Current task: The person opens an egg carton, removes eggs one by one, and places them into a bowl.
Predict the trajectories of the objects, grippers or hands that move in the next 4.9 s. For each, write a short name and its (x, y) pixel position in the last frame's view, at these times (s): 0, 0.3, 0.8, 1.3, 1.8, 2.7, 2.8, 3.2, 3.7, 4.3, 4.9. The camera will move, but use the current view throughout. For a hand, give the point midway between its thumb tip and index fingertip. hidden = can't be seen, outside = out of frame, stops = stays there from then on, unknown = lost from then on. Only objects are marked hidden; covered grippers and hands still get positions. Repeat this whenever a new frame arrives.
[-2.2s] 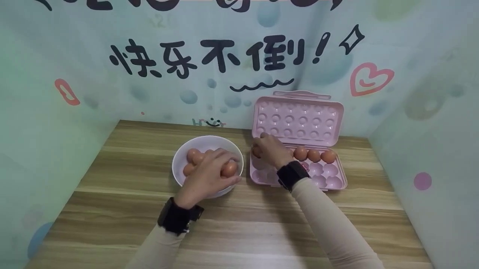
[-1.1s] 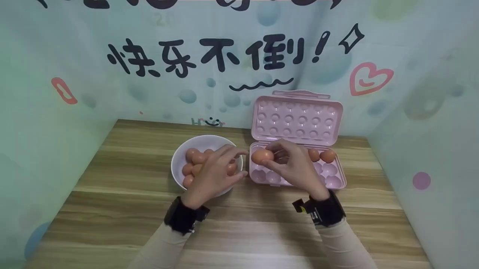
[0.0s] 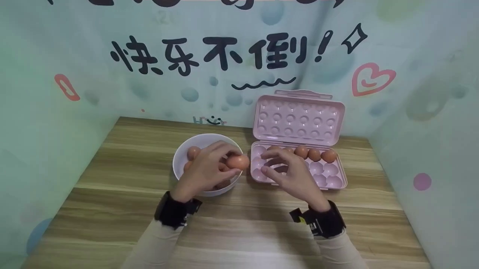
brown egg: (238, 162) (215, 160) (184, 159) (184, 162) (185, 166) stops
left hand: (239, 158) (214, 155) (186, 153) (184, 155) (186, 159) (226, 152) (232, 152) (241, 155) (238, 155) (238, 154) (239, 151)
right hand: (260, 158) (266, 156) (269, 154) (271, 153) (273, 153) (277, 144) (276, 144) (268, 144) (268, 147) (271, 146) (271, 138)

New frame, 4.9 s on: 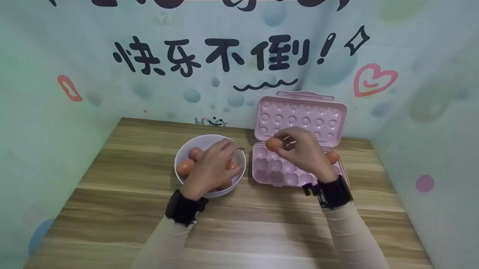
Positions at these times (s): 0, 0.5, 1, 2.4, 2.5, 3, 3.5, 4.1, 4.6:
brown egg: (275, 144) (264, 158) (258, 164) (215, 181) (214, 181) stops
left hand: (241, 152) (250, 154) (256, 160) (220, 173) (220, 174) (220, 178) (223, 172) (248, 153) (261, 158)
right hand: (273, 140) (264, 152) (259, 158) (272, 151) (272, 152) (274, 151) (283, 149) (293, 148) (285, 149)

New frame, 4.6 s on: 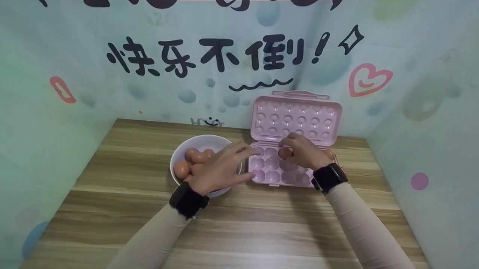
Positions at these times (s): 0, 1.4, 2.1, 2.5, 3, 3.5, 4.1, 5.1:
brown egg: (285, 152) (280, 151) (267, 156) (263, 160) (253, 159) (228, 164) (226, 168) (229, 170)
left hand: (257, 158) (254, 154) (257, 153) (261, 157) (253, 154) (230, 159) (225, 166) (229, 159)
right hand: (281, 149) (278, 146) (268, 150) (265, 155) (265, 155) (273, 150) (273, 150) (290, 143)

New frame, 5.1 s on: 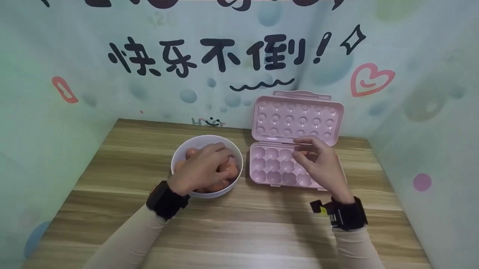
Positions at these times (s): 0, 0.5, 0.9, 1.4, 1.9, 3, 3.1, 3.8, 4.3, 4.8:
brown egg: (300, 153) (300, 153) (301, 154) (299, 155) (299, 154) (291, 148) (289, 151) (264, 170) (247, 158) (218, 138)
left hand: (230, 160) (246, 159) (256, 165) (257, 166) (256, 166) (256, 159) (257, 159) (265, 165) (249, 152) (221, 134)
right hand: (291, 143) (298, 140) (298, 146) (298, 152) (295, 149) (290, 144) (288, 146) (264, 163) (271, 157) (277, 155)

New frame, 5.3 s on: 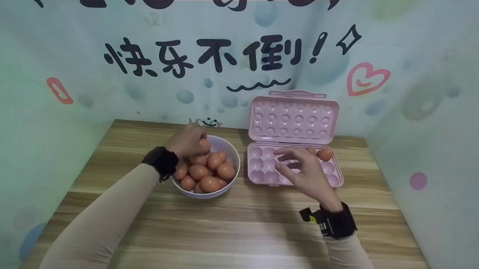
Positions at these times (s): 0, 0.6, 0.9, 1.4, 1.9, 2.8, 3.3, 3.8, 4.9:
brown egg: (311, 152) (311, 152) (311, 152) (311, 152) (311, 152) (308, 153) (311, 149) (297, 150) (258, 172)
left hand: (203, 140) (202, 138) (203, 136) (222, 144) (241, 157) (249, 167) (248, 166) (254, 162) (258, 165)
right hand: (274, 155) (275, 155) (280, 152) (300, 144) (306, 144) (308, 152) (309, 145) (296, 145) (265, 165)

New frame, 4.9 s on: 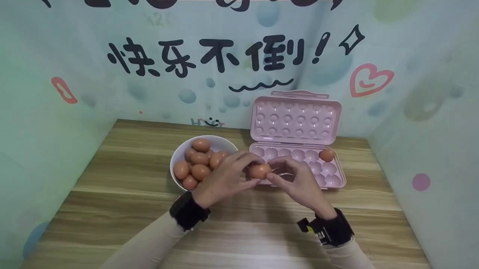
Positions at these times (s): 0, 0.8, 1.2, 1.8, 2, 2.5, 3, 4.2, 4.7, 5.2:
brown egg: (260, 171) (215, 141) (216, 145) stops
brown egg: (326, 155) (326, 155) (326, 155) (326, 155) (326, 155) (326, 155) (326, 155) (324, 151) (297, 162) (269, 176)
left hand: (259, 164) (218, 137) (216, 140) (215, 142) (221, 139) (236, 150) (246, 162) (247, 165) (254, 164) (263, 171)
right hand: (267, 165) (289, 162) (292, 163) (300, 158) (309, 151) (323, 144) (323, 150) (321, 147) (296, 156) (269, 169)

